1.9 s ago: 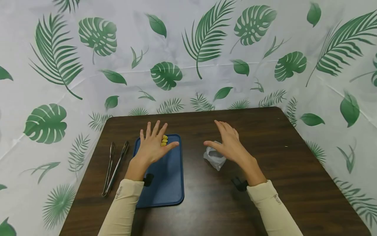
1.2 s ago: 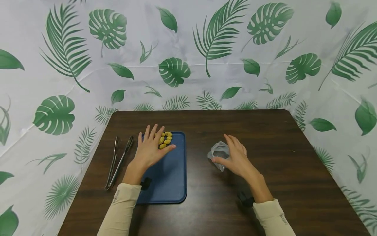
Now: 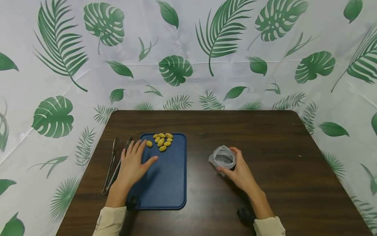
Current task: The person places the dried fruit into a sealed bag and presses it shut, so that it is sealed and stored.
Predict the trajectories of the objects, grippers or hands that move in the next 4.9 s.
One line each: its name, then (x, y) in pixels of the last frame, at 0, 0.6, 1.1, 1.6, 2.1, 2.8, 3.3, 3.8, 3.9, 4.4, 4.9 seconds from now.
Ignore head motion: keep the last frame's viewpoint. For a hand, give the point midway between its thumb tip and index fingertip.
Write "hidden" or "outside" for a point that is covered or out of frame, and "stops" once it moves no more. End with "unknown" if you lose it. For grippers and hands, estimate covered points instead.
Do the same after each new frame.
metal tongs: (115, 165) (115, 165) (115, 165) (114, 163) (113, 162) (115, 159) (122, 161) (124, 163) (125, 163) (127, 161) (129, 160)
small clear plastic bag: (223, 159) (223, 160) (223, 160) (223, 160) (223, 160) (223, 160) (223, 160) (223, 160) (223, 160) (223, 160) (214, 157)
left hand: (153, 149) (140, 149) (125, 149) (117, 156) (116, 159) (120, 153) (129, 156) (133, 159) (133, 159) (134, 158) (135, 157)

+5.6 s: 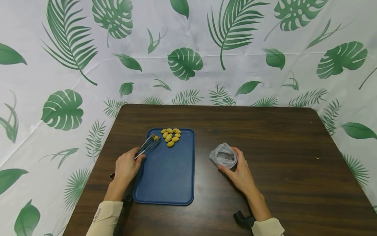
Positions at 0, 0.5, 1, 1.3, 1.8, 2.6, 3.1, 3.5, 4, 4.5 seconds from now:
metal tongs: (137, 155) (136, 156) (138, 158) (141, 158) (145, 159) (157, 158) (162, 157) (167, 157) (174, 157) (181, 158)
yellow oval dried fruit: (156, 138) (156, 139) (158, 139) (161, 138) (165, 139) (178, 142) (184, 142) (189, 143) (196, 145) (203, 148)
left hand: (145, 152) (145, 153) (146, 154) (149, 155) (153, 155) (164, 156) (169, 157) (174, 157) (181, 158) (188, 159)

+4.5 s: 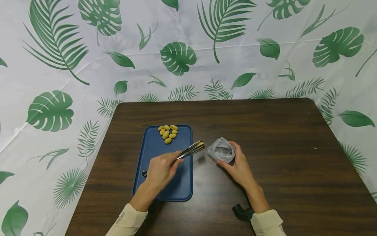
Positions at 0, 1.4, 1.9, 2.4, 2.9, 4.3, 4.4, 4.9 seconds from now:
metal tongs: (178, 156) (195, 154) (197, 154) (193, 152) (186, 152) (170, 152) (169, 152) (165, 151)
yellow oval dried fruit: (200, 144) (217, 144) (219, 144) (220, 150) stops
left hand: (184, 157) (202, 155) (204, 155) (200, 152) (193, 152) (178, 151) (177, 151) (172, 150)

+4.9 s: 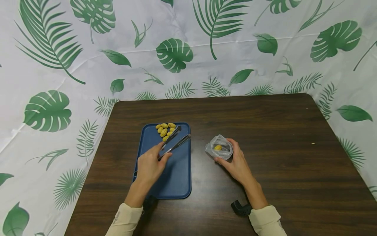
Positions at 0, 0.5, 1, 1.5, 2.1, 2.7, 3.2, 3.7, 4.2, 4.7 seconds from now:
metal tongs: (163, 149) (157, 150) (152, 150) (149, 150) (148, 150) (146, 152) (146, 153) (148, 150) (152, 149) (154, 149)
yellow oval dried fruit: (166, 138) (166, 138) (166, 138) (166, 138) (166, 138) (164, 137) (165, 135) (167, 132) (172, 130) (174, 130)
left hand: (170, 148) (165, 147) (159, 147) (155, 148) (155, 148) (154, 152) (154, 151) (156, 148) (158, 146) (160, 146)

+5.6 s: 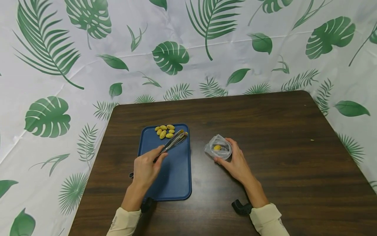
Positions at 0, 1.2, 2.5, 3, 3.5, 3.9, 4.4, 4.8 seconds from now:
metal tongs: (161, 152) (174, 153) (185, 152) (188, 153) (193, 152) (192, 151) (183, 151) (178, 150)
yellow oval dried fruit: (183, 134) (195, 140) (207, 140) (211, 142) (215, 142) (213, 148) stops
left hand: (168, 150) (180, 154) (191, 152) (195, 153) (199, 153) (197, 152) (190, 150) (186, 150)

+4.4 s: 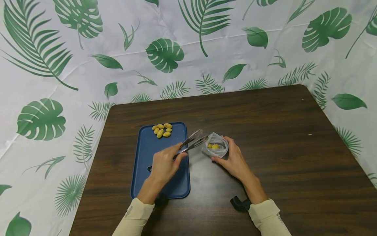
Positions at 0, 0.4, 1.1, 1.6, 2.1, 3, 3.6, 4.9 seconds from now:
metal tongs: (180, 149) (175, 149) (170, 149) (166, 148) (164, 148) (160, 148) (156, 148) (150, 149)
left hand: (187, 149) (183, 149) (178, 148) (174, 147) (172, 146) (167, 146) (163, 144) (157, 145)

